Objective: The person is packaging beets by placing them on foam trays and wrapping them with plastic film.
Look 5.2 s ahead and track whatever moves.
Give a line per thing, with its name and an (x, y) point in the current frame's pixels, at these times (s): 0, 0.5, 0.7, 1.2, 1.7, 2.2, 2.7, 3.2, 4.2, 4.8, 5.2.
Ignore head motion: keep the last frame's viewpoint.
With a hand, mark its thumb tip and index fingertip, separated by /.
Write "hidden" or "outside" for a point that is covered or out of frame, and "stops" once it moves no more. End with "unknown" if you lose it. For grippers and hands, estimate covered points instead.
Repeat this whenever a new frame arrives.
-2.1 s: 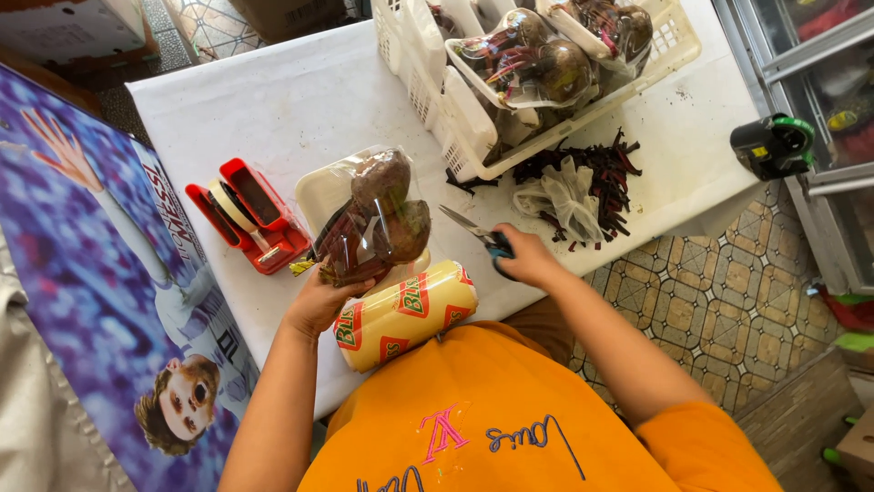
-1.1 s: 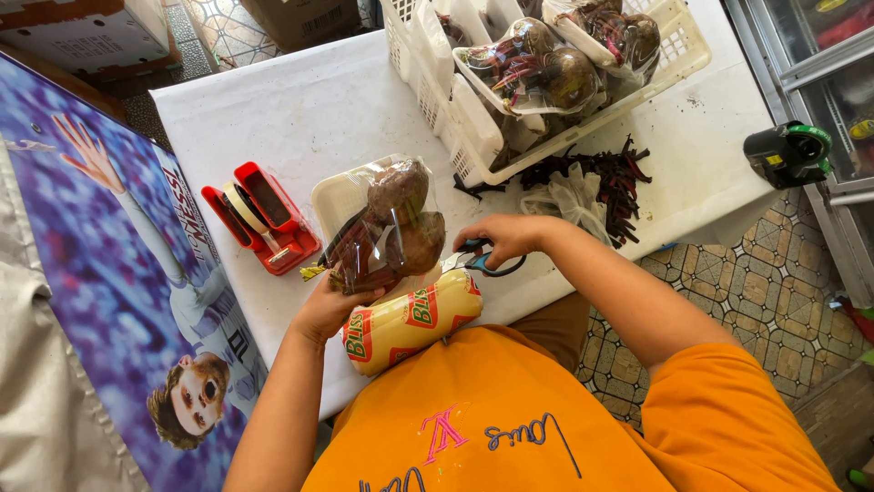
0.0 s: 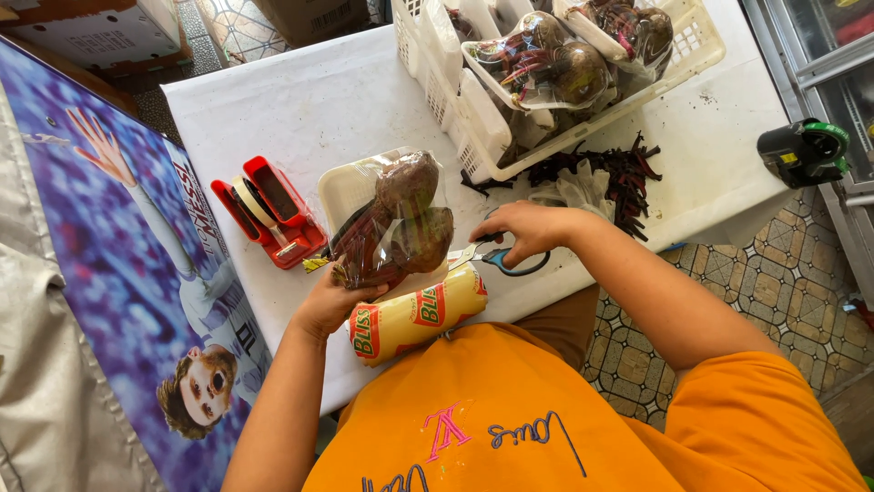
foam tray of two beets in plastic film: (385, 223) (390, 222) (389, 224) (390, 222) (383, 222) (388, 218) (383, 214) (361, 203) (345, 213) (387, 239) (420, 253)
blue-handled scissors: (485, 254) (478, 254) (478, 257) (480, 260) (487, 260) (469, 268) (430, 292) (448, 274) (483, 238) stops
left hand: (389, 294)/(384, 257) (393, 295)/(387, 253) (393, 295)/(387, 252) (392, 293)/(385, 250) (386, 293)/(378, 246) (387, 292)/(378, 245) (382, 290)/(372, 242) (368, 284)/(354, 236) (354, 289)/(336, 241) (389, 309)/(377, 261) (390, 314)/(389, 270)
right hand: (505, 266)/(475, 241) (493, 271)/(470, 245) (494, 272)/(470, 250) (494, 282)/(470, 247) (503, 285)/(478, 246) (480, 289)/(452, 259) (438, 301)/(426, 284) (432, 263)/(417, 243) (418, 266)/(410, 258) (460, 288)/(433, 258) (464, 313)/(441, 265)

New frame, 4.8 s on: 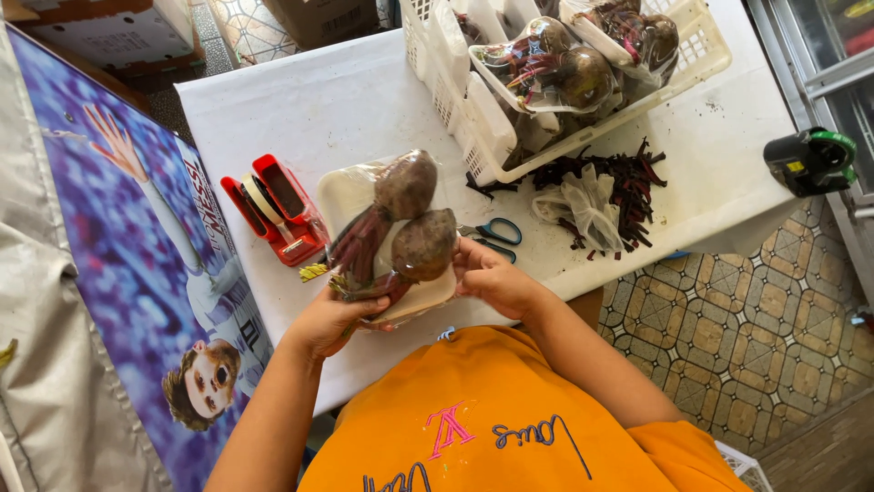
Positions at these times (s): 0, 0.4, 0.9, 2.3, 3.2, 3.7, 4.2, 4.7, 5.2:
foam tray of two beets in plastic film: (389, 238) (422, 253) (425, 267) (400, 307) (408, 318) (415, 303) (411, 310) stops
left hand: (390, 307)/(379, 259) (391, 311)/(391, 268) (326, 246)/(344, 251) (332, 260)/(386, 257) (399, 263)/(412, 259) (410, 243)/(423, 247) (420, 296)/(419, 264) (418, 299)/(419, 265) (418, 303)/(420, 264)
right hand: (461, 287)/(435, 257) (464, 313)/(443, 264) (469, 322)/(450, 281) (451, 276)/(452, 282) (466, 273)/(468, 278) (471, 254)/(473, 262) (481, 258)/(481, 268) (467, 245)/(456, 273) (466, 243)/(463, 262)

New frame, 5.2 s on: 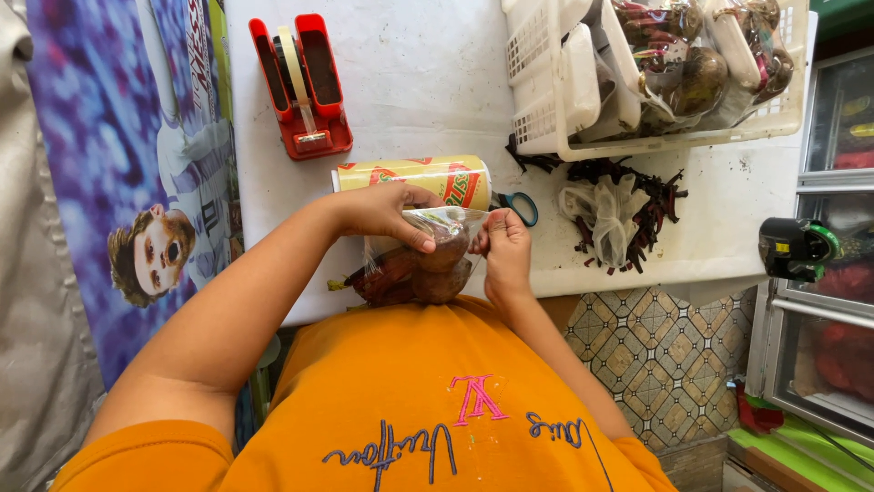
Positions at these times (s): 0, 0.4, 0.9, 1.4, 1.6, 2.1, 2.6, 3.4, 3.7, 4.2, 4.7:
foam tray of two beets in plastic film: (418, 260) (416, 261) (457, 272) (455, 275) (451, 277) (446, 279) (438, 269) (453, 275) (447, 276) stops
left hand: (440, 255)/(445, 214) (433, 249)/(447, 210) (455, 214)/(488, 194) (465, 228)/(492, 205) (470, 211)/(483, 193) (481, 248)/(503, 207) (417, 251)/(466, 209) (430, 265)/(481, 215) (430, 269)/(482, 217) (432, 277)/(486, 223) (430, 270)/(483, 222)
right hand: (497, 209)/(485, 228) (480, 201)/(470, 220) (540, 188)/(527, 210) (493, 211)/(481, 215) (481, 212)/(470, 216) (465, 221)/(453, 220) (498, 263)/(486, 262) (512, 272)/(508, 293) (517, 246)/(510, 254) (506, 238)/(492, 253) (511, 234)/(497, 249)

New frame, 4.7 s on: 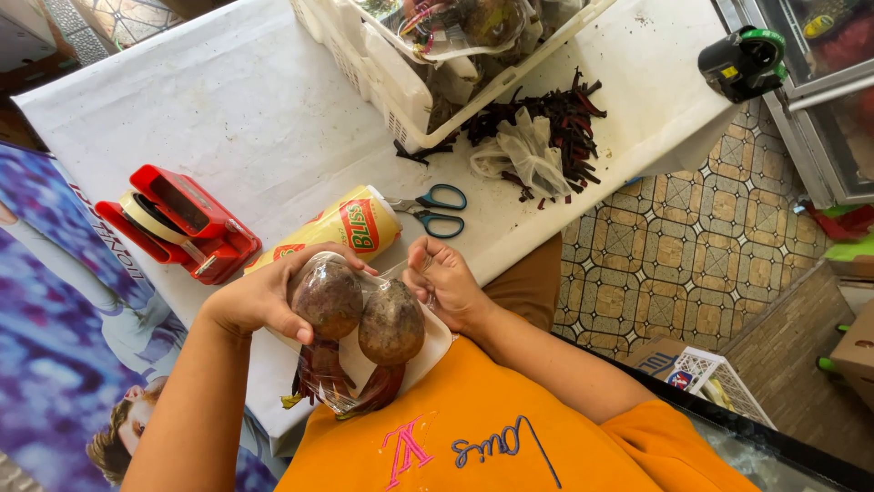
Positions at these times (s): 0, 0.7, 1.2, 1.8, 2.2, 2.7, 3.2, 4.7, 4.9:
foam tray of two beets in plastic film: (358, 331) (354, 334) (354, 351) (347, 350) (343, 350) (347, 348) (358, 339) (382, 221) (402, 265)
left hand: (313, 345)/(362, 261) (305, 344)/(362, 259) (285, 374)/(352, 281) (279, 386)/(345, 289) (279, 383)/(346, 289) (281, 379)/(348, 285) (297, 364)/(366, 275) (320, 296)/(309, 247) (338, 272)/(364, 251)
right hand: (412, 245)/(412, 264) (381, 283)/(377, 290) (377, 302)/(372, 314) (385, 302)/(374, 302) (380, 308)/(371, 310) (388, 296)/(387, 305) (381, 303)/(378, 303) (449, 150)/(390, 171) (424, 172)/(395, 213)

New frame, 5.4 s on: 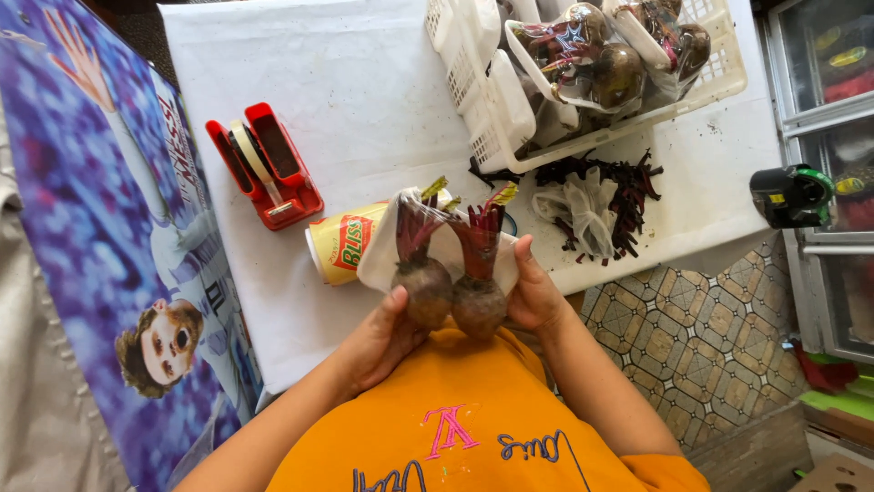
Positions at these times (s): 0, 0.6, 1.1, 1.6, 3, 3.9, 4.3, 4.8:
foam tray of two beets in plastic film: (442, 260) (438, 316) (439, 315) (438, 317) (439, 325) stops
left hand: (402, 284)/(440, 282) (422, 267)/(413, 262) (419, 277)/(404, 276) (423, 255)/(414, 259) (441, 235)/(438, 247) (433, 237)/(432, 255) (443, 241)/(439, 261) (429, 242)/(430, 259)
right hand: (525, 231)/(461, 232) (515, 249)/(443, 267) (514, 251)/(444, 271) (498, 250)/(449, 272) (468, 281)/(443, 284) (461, 247)/(461, 262) (460, 251)/(461, 261) (452, 250)/(456, 261)

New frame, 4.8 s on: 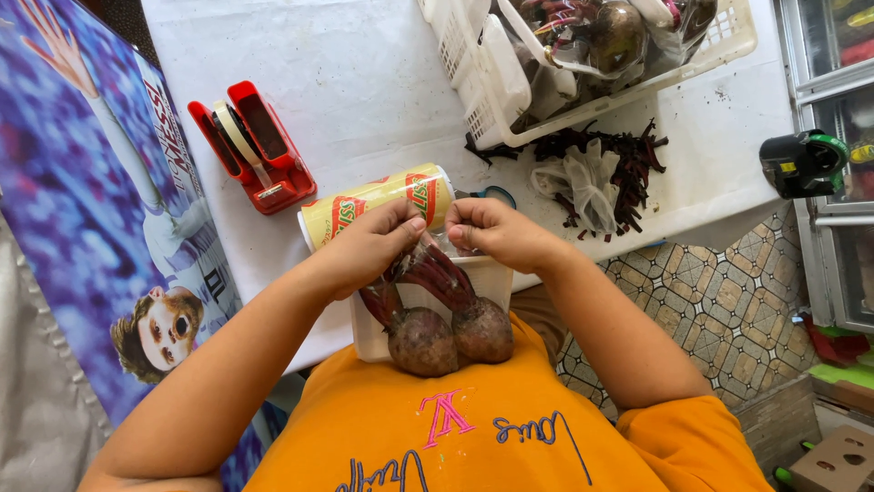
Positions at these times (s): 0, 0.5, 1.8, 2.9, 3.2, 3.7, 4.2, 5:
left hand: (420, 223)/(421, 241) (414, 232)/(418, 247) (406, 227)/(410, 226) (362, 261)/(362, 265) (351, 269)/(355, 268) (367, 242)/(368, 250) (380, 232)/(378, 243) (382, 249)/(383, 248)
right hand: (445, 231)/(449, 242) (437, 229)/(445, 238) (439, 257)/(430, 256) (430, 260)/(420, 260) (426, 264)/(419, 262) (424, 265)/(415, 265) (430, 255)/(421, 255) (422, 257)/(419, 251)

